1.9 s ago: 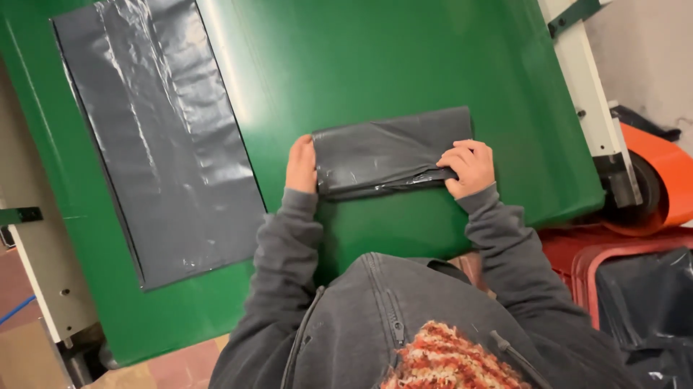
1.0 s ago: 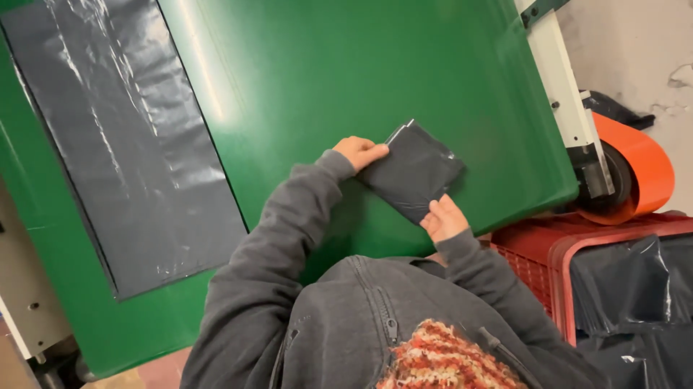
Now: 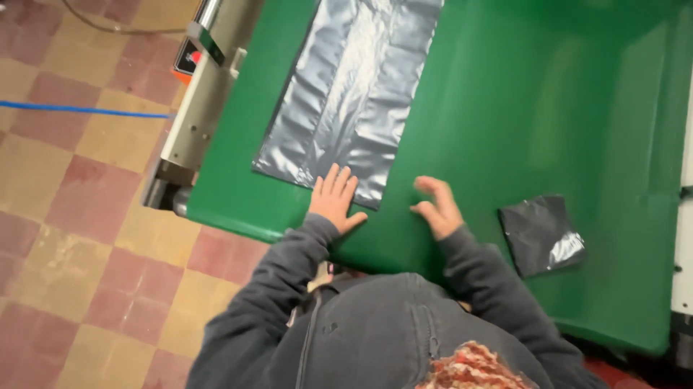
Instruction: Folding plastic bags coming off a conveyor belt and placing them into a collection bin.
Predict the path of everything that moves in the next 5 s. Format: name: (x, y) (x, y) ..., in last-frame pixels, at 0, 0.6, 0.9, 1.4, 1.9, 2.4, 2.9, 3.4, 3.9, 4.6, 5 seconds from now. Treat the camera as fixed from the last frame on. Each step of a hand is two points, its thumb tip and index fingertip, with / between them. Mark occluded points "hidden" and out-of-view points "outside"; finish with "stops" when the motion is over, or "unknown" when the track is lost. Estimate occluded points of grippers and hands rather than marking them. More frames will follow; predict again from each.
dark gray plastic bag: (541, 234) (541, 234) (541, 234) (541, 234) (541, 234) (541, 234) (541, 234) (541, 234) (555, 225) (626, 325) outside
dark gray plastic bag: (352, 86) (332, 104) (359, 153) (379, 136) (372, 146) (374, 163) (408, 180) (444, 186) (580, 209) (666, 325) outside
left hand: (364, 216)/(352, 177) (339, 204)/(340, 185) (293, 239)/(300, 229) (332, 82)/(330, 77) (295, 99)/(335, 114) (320, 190)/(314, 158) (382, 182)/(381, 190) (426, 165)/(421, 157) (572, 195)/(553, 174) (657, 289)/outside (588, 268)/(609, 253)
right hand: (424, 202)/(425, 179) (358, 204)/(354, 188) (417, 233)/(414, 223) (429, 97)/(436, 87) (427, 138)/(427, 130) (423, 198)/(421, 192) (389, 224)/(382, 208) (446, 205)/(454, 198) (581, 222)/(627, 217) (676, 357)/outside outside

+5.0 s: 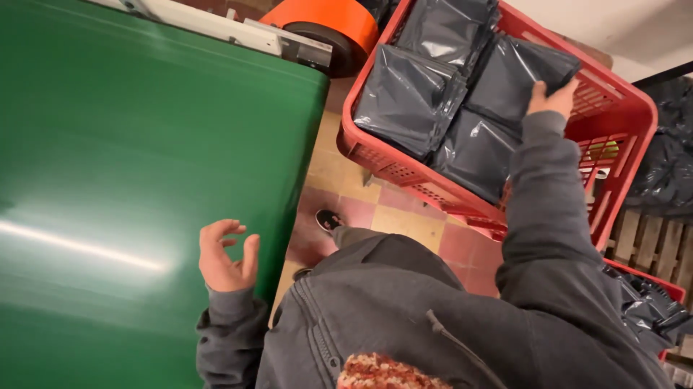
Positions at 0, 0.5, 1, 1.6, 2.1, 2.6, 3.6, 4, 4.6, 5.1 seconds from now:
dark gray plastic bag: (522, 79) outside hidden hidden hidden hidden hidden hidden hidden hidden
dark gray plastic bag: hidden (9, 144) (110, 152) (122, 205) (136, 231) (143, 195) (164, 222) (172, 214) (200, 183) (194, 178)
left hand: (253, 233)/(232, 220) (249, 249)/(224, 246) (273, 264)/(236, 245) (250, 284)/(240, 288) (45, 293)/(47, 289) outside/(2, 226) (159, 206)/(115, 200) (186, 256)/(126, 242) (206, 215)/(218, 207) (151, 185)/(146, 190)
right hand: (540, 80)/(574, 69) (526, 27)/(532, 19) (268, 120)/(281, 78) (269, 150)/(259, 105) (170, 91)/(177, 122) (83, 129)/(44, 94) (120, 236)/(92, 211) (185, 178)/(161, 137) (245, 233)/(227, 233) (229, 160)/(221, 166)

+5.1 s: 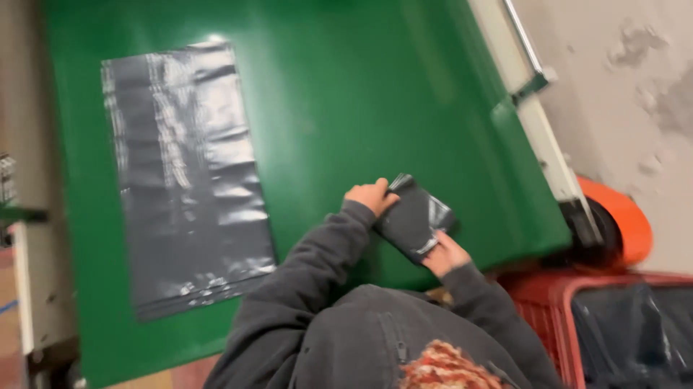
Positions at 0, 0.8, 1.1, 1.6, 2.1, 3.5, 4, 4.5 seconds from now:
dark gray plastic bag: (415, 218) (390, 219) (390, 219) (390, 219) (390, 219) (390, 219) (390, 219) (433, 251)
dark gray plastic bag: (187, 178) (93, 241) (103, 252) (172, 203) (194, 167) (236, 212) (325, 212) (461, 234)
left hand: (396, 196)/(381, 193) (199, 302)/(180, 286) (185, 312)/(173, 300) (112, 193)/(109, 185) (137, 145)/(129, 139) (200, 192)/(221, 214) (290, 220)/(286, 209) (437, 218)/(415, 209)
right hand: (438, 231)/(423, 227) (212, 296)/(184, 263) (220, 303)/(213, 296) (257, 159)/(256, 140) (230, 120)/(229, 101) (269, 233)/(265, 229) (344, 225)/(357, 207) (454, 239)/(477, 226)

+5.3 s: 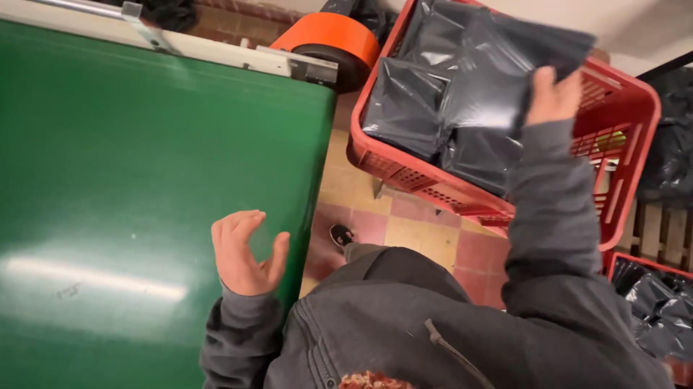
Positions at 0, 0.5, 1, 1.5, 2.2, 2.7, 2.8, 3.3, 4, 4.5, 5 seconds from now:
dark gray plastic bag: (514, 70) (507, 73) (452, 64) hidden hidden hidden hidden hidden hidden hidden hidden
dark gray plastic bag: hidden hidden outside (158, 180) (122, 213) (163, 168) (161, 172) (158, 193) (187, 169) (238, 146) (223, 161)
left hand: (282, 231)/(258, 214) (287, 235)/(273, 226) (268, 247)/(247, 239) (266, 258)/(234, 243) (173, 326)/(162, 317) (49, 212)/(47, 213) (50, 213)/(44, 219) (67, 244)/(108, 198) (202, 241)/(193, 240) (183, 171)/(204, 173) (168, 270)/(131, 278)
right hand: (544, 69)/(549, 47) (523, 67)/(555, 61) unknown

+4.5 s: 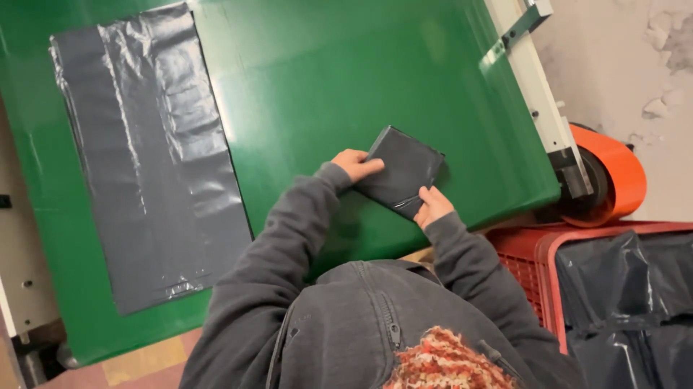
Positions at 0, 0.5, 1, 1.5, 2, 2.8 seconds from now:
dark gray plastic bag: (401, 172) (391, 171) (372, 167) stops
dark gray plastic bag: (149, 157) (149, 157) (108, 170) (136, 177) (205, 164) (198, 178)
left hand: (374, 153)/(377, 166) (314, 201)/(289, 178) (184, 284)/(158, 268) (148, 317)/(128, 297) (71, 143)/(64, 138) (52, 177)/(117, 157)
right hand: (423, 189)/(417, 182) (399, 194)/(405, 185) (184, 247)/(171, 222) (219, 260)/(209, 255) (210, 105)/(210, 90) (186, 138)/(173, 126)

